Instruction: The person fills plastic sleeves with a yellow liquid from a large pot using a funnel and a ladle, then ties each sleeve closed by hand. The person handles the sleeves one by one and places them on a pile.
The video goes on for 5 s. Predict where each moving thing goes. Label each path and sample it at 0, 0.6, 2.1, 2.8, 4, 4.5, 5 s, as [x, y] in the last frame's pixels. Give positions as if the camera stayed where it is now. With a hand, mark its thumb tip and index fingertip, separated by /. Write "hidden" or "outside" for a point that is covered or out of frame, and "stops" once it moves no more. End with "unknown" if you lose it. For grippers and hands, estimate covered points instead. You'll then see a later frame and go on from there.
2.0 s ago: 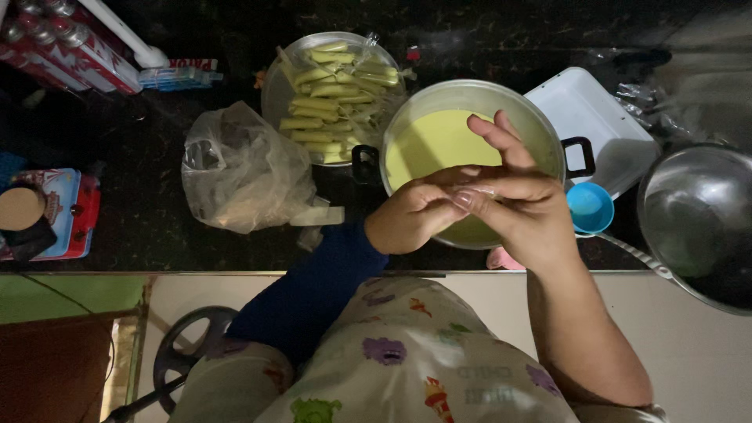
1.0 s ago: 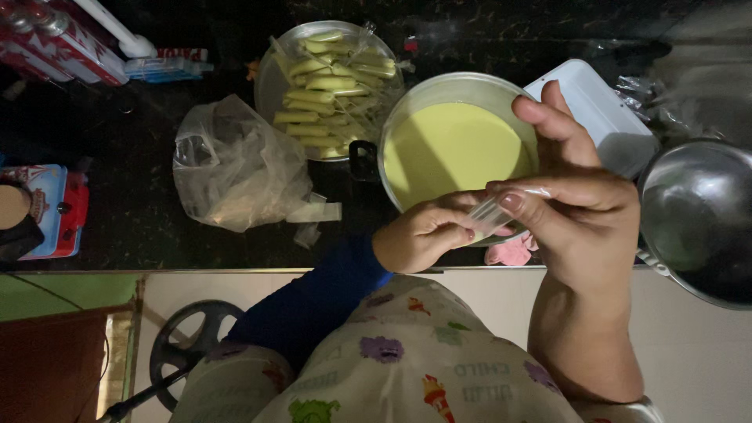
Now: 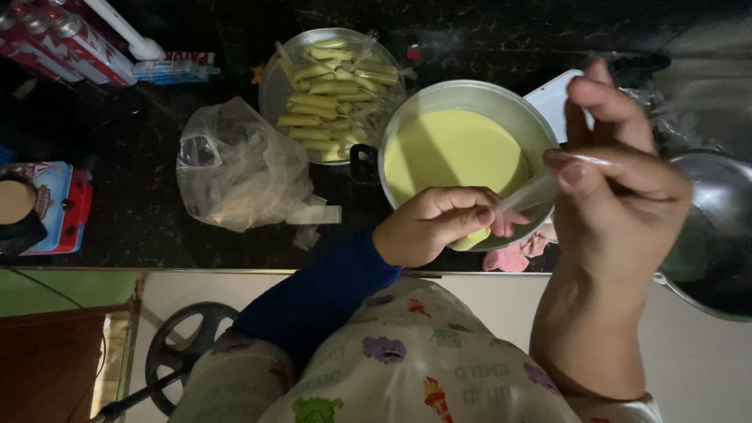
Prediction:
clear plastic sleeve of yellow liquid: [493, 215] [487, 225] [504, 207] [436, 168] [422, 247] [449, 199] [474, 203]
left hand: [489, 215]/[490, 234] [492, 210]/[507, 230] [499, 214]/[520, 205] [421, 136]/[439, 132] [437, 233]/[447, 239] [438, 198]/[431, 192] [468, 216]/[481, 207]
right hand: [564, 164]/[561, 155] [607, 149]/[593, 116] [508, 210]/[513, 210] [445, 257]/[445, 196] [479, 226]/[474, 213] [477, 227]/[474, 245] [490, 224]/[487, 231]

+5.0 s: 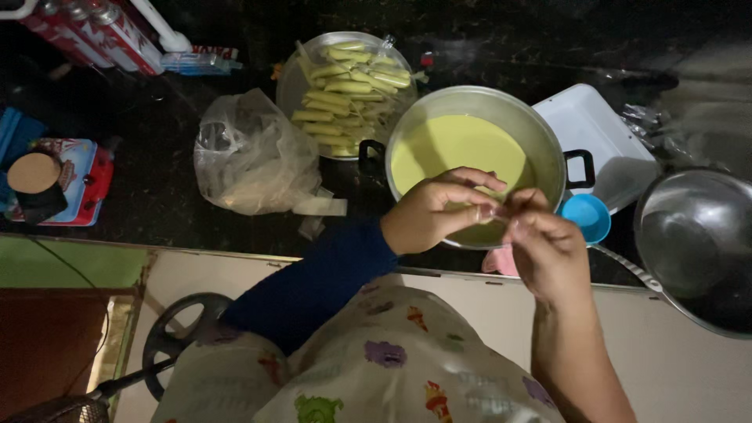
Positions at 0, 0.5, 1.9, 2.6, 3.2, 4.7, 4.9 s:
clear plastic sleeve of yellow liquid: [493, 209] [483, 213] [466, 229] [481, 230] [442, 233] hidden hidden
left hand: [487, 221]/[500, 214] [479, 207]/[491, 207] [469, 209]/[477, 209] [478, 228]/[482, 235] [441, 242]/[459, 226] [333, 211]/[325, 201] [331, 201]/[316, 189]
right hand: [507, 231]/[504, 238] [472, 221]/[501, 216] [498, 219]/[500, 214] [496, 222]/[505, 226] [536, 205]/[537, 199] [531, 248]/[523, 260] [515, 253]/[522, 256]

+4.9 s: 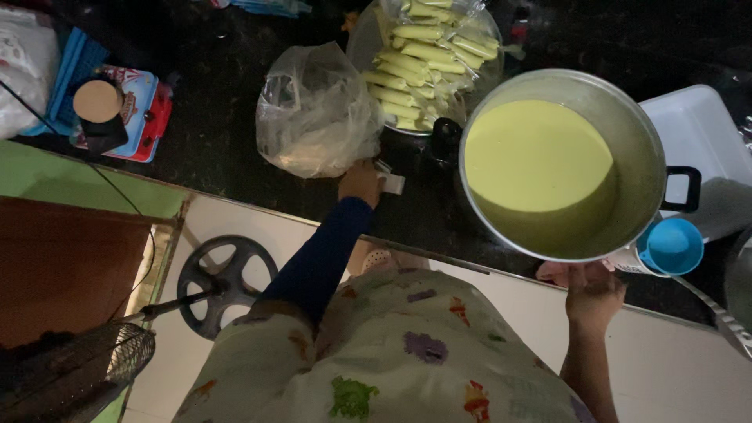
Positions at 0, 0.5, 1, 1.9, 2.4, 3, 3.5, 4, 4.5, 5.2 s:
clear plastic sleeve: [391, 183] [391, 179] [417, 202] [512, 241] [541, 253] [542, 262] [543, 262] [536, 256] [551, 247] [526, 255]
blue plastic funnel: [673, 246] [673, 246] [673, 246] [673, 246] [673, 246] [673, 246] [677, 241] [685, 237] [749, 210] [618, 214]
left hand: [383, 178]/[369, 164] [381, 172]/[385, 174] [414, 179]/[425, 182] [531, 205]/[537, 205] [550, 236]/[558, 235] [560, 246]/[567, 241] [546, 244]/[559, 243] [547, 238]/[556, 238] [555, 254]/[568, 240] [555, 246]/[563, 237]
right hand: [575, 260]/[582, 264] [486, 257]/[487, 235] [429, 214]/[426, 209] [508, 275]/[506, 264] [550, 293]/[561, 256] [530, 290]/[528, 277] [631, 261]/[655, 253] [691, 257]/[699, 261] outside [658, 274]/[684, 269]

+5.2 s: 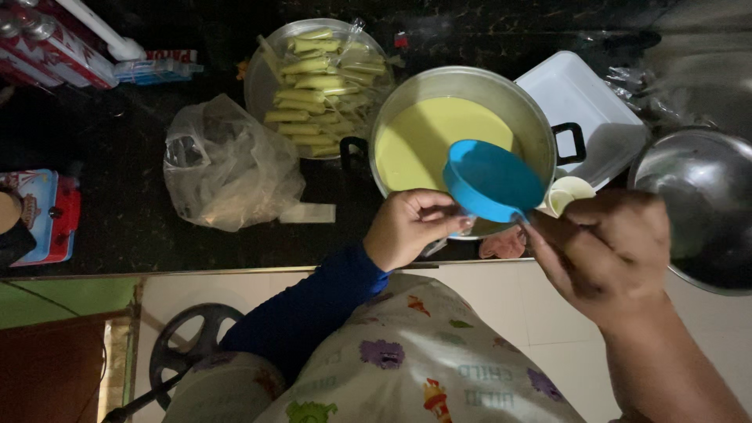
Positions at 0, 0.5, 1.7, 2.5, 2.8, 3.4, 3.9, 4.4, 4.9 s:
clear plastic sleeve: [441, 241] [424, 233] [395, 194] [401, 173] [403, 172] [435, 153] [440, 171] [442, 181] [439, 180]
blue plastic funnel: [492, 182] [457, 159] [409, 114] [425, 96] [426, 95] [470, 101] [483, 107] stops
white ladle: [564, 200] [602, 220] [498, 139] [496, 152] [529, 126] [588, 74] [584, 79] [587, 85] [629, 178]
left hand: [461, 225]/[468, 215] [424, 202]/[433, 189] [389, 178]/[392, 158] [406, 156]/[411, 139] [407, 143]/[413, 137] [444, 140]/[443, 130] [454, 143]/[455, 130] [456, 146]/[457, 133] [450, 153]/[451, 138]
right hand: [530, 225]/[539, 215] [619, 232]/[636, 226] [521, 157]/[519, 151] [549, 183]/[547, 171] [611, 164]/[609, 153] [737, 133]/[742, 106] [722, 172]/[734, 141] [708, 206]/[722, 174] [701, 235]/[704, 234]

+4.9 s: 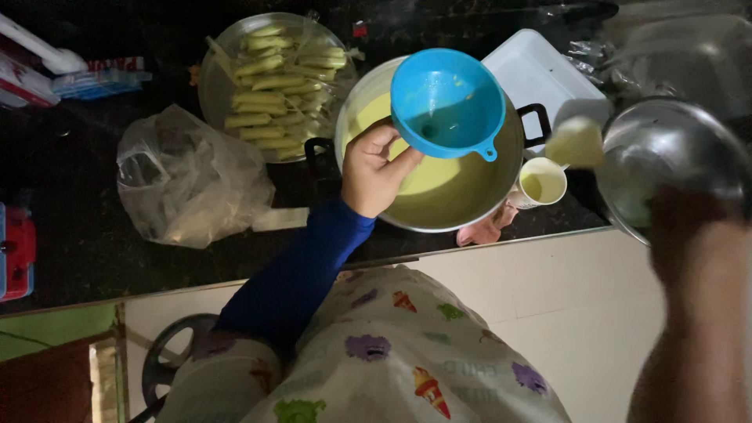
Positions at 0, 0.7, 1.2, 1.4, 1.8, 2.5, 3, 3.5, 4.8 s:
clear plastic sleeve: [414, 176] [418, 182] [407, 177] [424, 167] [438, 176] [438, 174] [447, 165] [424, 171] [453, 185]
blue plastic funnel: [448, 103] [454, 109] [430, 102] [440, 99] [497, 94] [559, 169] [545, 180] stops
white ladle: [593, 159] [603, 239] stops
left hand: [421, 149]/[421, 134] [424, 158]/[426, 139] [419, 152]/[420, 137] [422, 156]/[425, 136] [440, 175]/[451, 134] [440, 172]/[453, 122] [435, 178]/[410, 86] [418, 190]/[392, 93] [443, 201]/[458, 192]
right hand: [664, 206]/[667, 204] [551, 179]/[574, 160] [487, 163]/[487, 153] [502, 141]/[524, 152] [570, 119]/[589, 133] [569, 180]/[578, 186] [460, 181]/[465, 132] [438, 167]/[440, 155] [466, 162]/[472, 152]

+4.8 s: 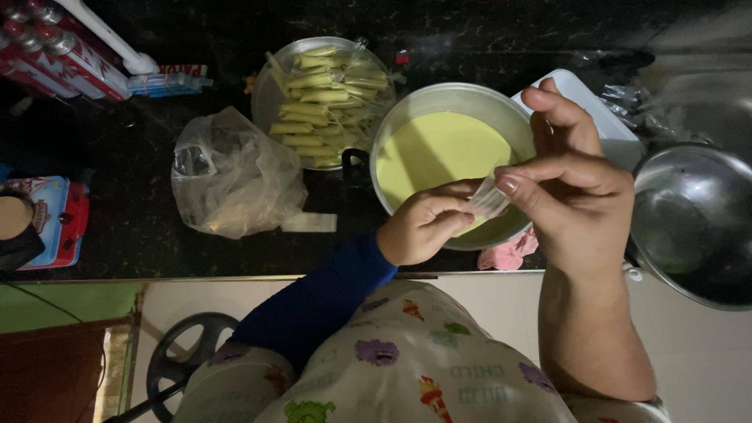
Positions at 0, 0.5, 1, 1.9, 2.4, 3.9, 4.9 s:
clear plastic sleeve: [482, 206] [471, 213] [476, 218] [474, 223] [478, 223] [426, 225] [450, 228]
left hand: [469, 221]/[484, 214] [467, 204]/[499, 206] [479, 207]/[490, 227] [481, 199]/[509, 195] [494, 206]/[502, 212] [440, 189]/[450, 195] [436, 243]/[429, 234]
right hand: [499, 184]/[507, 175] [515, 154]/[523, 156] [539, 129]/[538, 125] [498, 189]/[497, 185] [502, 186]/[506, 189] [487, 208]/[514, 170] [485, 226]/[483, 212]

